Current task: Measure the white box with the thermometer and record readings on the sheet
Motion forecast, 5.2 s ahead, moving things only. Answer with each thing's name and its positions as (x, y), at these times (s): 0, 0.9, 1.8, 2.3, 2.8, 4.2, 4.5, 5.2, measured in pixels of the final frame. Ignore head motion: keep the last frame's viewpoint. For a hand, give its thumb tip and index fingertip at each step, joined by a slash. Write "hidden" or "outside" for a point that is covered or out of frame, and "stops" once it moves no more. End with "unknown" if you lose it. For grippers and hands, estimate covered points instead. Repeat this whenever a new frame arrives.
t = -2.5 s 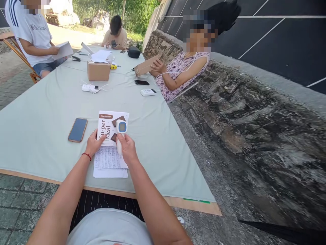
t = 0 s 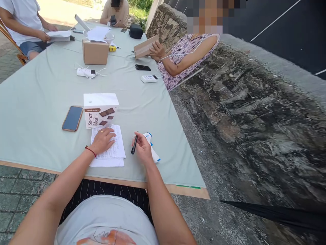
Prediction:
white Super Meal box: (101, 111) (101, 111) (101, 111) (101, 111) (101, 111) (101, 110) (102, 110) (108, 118)
white and blue infrared thermometer: (152, 148) (152, 148) (152, 148) (152, 148) (152, 148) (152, 148) (147, 143) (116, 124)
black pen: (134, 144) (132, 141) (131, 141) (130, 141) (132, 141) (125, 147) stops
left hand: (114, 140)/(115, 138) (114, 144)/(115, 140) (115, 144)/(116, 140) (115, 144)/(116, 140) (115, 144)/(116, 140) (99, 125)/(85, 113) (99, 124)/(89, 110) (100, 125)/(96, 117)
right hand: (133, 140)/(133, 134) (120, 139)/(119, 139) (120, 139)/(119, 140) (120, 139)/(119, 140) (121, 138)/(120, 139) (133, 143)/(124, 136) (145, 148)/(149, 143) (113, 127)/(114, 131)

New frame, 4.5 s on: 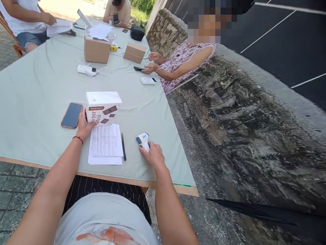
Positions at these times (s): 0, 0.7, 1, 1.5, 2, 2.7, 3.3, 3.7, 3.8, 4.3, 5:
white Super Meal box: (103, 109) (109, 117) (107, 115) (106, 114) (106, 115) (102, 106) stops
white and blue infrared thermometer: (145, 143) (118, 122) (116, 116) (115, 115) (119, 125) (145, 142) (148, 147) stops
black pen: (123, 146) (123, 146) (123, 146) (123, 146) (123, 146) (123, 146) (130, 138) stops
left hand: (99, 122)/(89, 108) (100, 123)/(96, 115) (98, 122)/(95, 114) (101, 123)/(98, 114) (101, 124)/(96, 112) (96, 119)/(87, 106) (116, 146)/(117, 133) (115, 148)/(115, 134) stops
right hand: (142, 148)/(146, 143) (114, 126)/(114, 130) (112, 122)/(111, 127) (110, 119)/(109, 125) (116, 129)/(114, 131) (141, 145)/(146, 141) (130, 136)/(130, 130) (122, 132)/(121, 131) (120, 134)/(120, 133) stops

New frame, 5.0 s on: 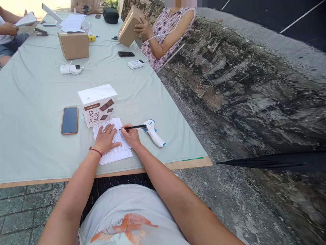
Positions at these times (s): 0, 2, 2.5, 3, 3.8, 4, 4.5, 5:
white Super Meal box: (97, 105) hidden hidden hidden (105, 112) (105, 113) (96, 107) (95, 106)
white and blue infrared thermometer: (154, 133) (150, 129) (120, 123) (116, 115) (116, 116) (116, 117) (142, 126) (144, 125)
black pen: (133, 127) (129, 136) stops
right hand: (122, 129)/(122, 129) (145, 133)/(151, 128) (119, 123)/(114, 126) (112, 117)/(111, 121) (112, 118)/(110, 122) (112, 119)/(112, 123) (136, 131)/(133, 130) (139, 129)/(142, 127)

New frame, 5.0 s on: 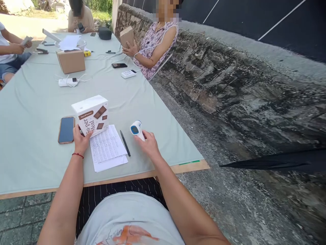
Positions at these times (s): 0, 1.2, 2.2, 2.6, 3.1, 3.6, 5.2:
white and blue infrared thermometer: (138, 131) (145, 138) (145, 138) (145, 138) (145, 138) (145, 138) (143, 134)
black pen: (125, 143) (128, 135) (127, 136) (126, 135) (126, 136) (128, 135) (129, 143)
left hand: (92, 130)/(84, 123) (110, 142)/(114, 139) (111, 143)/(115, 140) stops
right hand: (134, 135)/(137, 133) (128, 134)/(127, 130) (118, 136)/(117, 137) (118, 136)/(116, 137) (118, 136)/(117, 137) (119, 136)/(118, 137) (139, 136)/(145, 129)

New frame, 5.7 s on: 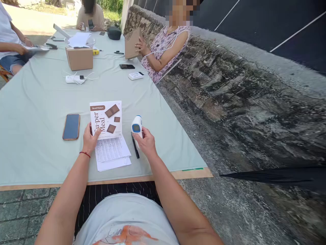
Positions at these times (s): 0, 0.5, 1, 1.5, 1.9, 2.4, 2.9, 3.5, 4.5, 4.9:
white Super Meal box: (106, 120) (106, 120) (106, 120) (106, 119) (106, 119) (100, 115) (99, 114) stops
white and blue infrared thermometer: (137, 128) (118, 138) (117, 139) (116, 140) (135, 138) (146, 134) (153, 139) stops
black pen: (135, 146) (135, 146) (135, 146) (135, 146) (135, 146) (135, 146) (135, 146) (143, 137) (132, 136) (132, 137)
left hand: (100, 128)/(96, 123) (101, 129)/(96, 123) (102, 129)/(97, 123) (104, 130)/(95, 122) (104, 130)/(97, 123) (98, 128)/(83, 117) unknown
right hand: (133, 133)/(135, 130) (114, 138)/(113, 141) (112, 139)/(113, 143) (112, 141)/(114, 145) (129, 140)/(129, 143) (140, 137)/(144, 136) (137, 138)/(139, 133) (134, 132)/(134, 131) (121, 136)/(120, 137) (122, 136)/(121, 137)

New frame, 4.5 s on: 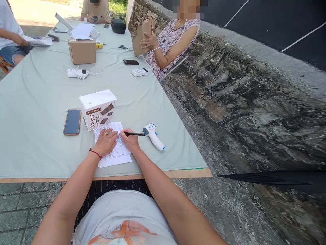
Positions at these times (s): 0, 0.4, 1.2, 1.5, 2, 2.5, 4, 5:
white Super Meal box: (98, 110) (98, 110) (98, 110) (98, 110) (98, 110) hidden (108, 117) (107, 117)
white and blue infrared thermometer: (154, 137) (154, 137) (154, 137) (154, 137) (154, 137) (152, 133) (119, 122) (137, 129)
left hand: (115, 140)/(119, 137) (115, 141)/(119, 137) (115, 141)/(119, 138) (115, 141)/(119, 138) (94, 124)/(76, 116) unknown
right hand: (122, 133)/(121, 134) (123, 133)/(121, 134) (123, 133)/(122, 134) (123, 133)/(122, 134) (136, 133)/(127, 129) (149, 138)/(154, 133) (114, 126)/(115, 128) (129, 135)/(128, 136)

